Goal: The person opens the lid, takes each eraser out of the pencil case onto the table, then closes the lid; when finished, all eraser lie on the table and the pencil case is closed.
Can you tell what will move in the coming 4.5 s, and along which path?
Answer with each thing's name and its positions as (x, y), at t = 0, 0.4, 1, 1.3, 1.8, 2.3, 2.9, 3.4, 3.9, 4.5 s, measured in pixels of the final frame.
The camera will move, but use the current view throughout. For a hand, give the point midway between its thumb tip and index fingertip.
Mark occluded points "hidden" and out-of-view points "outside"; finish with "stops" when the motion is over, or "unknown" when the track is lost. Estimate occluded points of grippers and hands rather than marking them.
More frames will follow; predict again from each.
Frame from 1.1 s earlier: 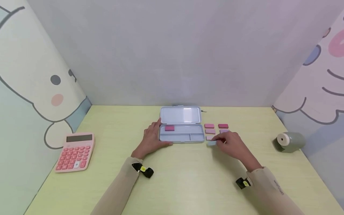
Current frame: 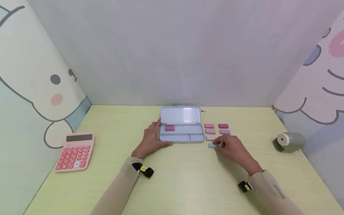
magenta eraser: (170, 128) (170, 128) (170, 128) (170, 128) (170, 128) (170, 128) (170, 129) (180, 126) (196, 127) (216, 132)
right hand: (216, 148) (215, 148) (203, 135) (191, 131) (177, 129) (172, 129) (171, 130) (183, 128) (199, 128) (221, 132)

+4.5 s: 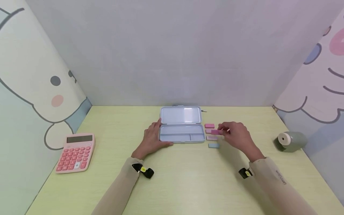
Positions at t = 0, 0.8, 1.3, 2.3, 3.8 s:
magenta eraser: (216, 132) (227, 146) (226, 145) (228, 146) hidden
right hand: (221, 132) (231, 146) (228, 148) (216, 128) (202, 108)

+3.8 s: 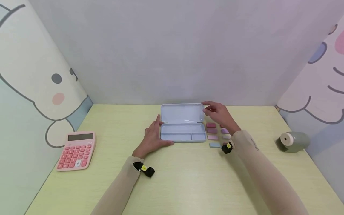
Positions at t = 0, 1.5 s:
pale blue hinged pencil case: (183, 123) (183, 131)
right hand: (203, 107) (204, 135)

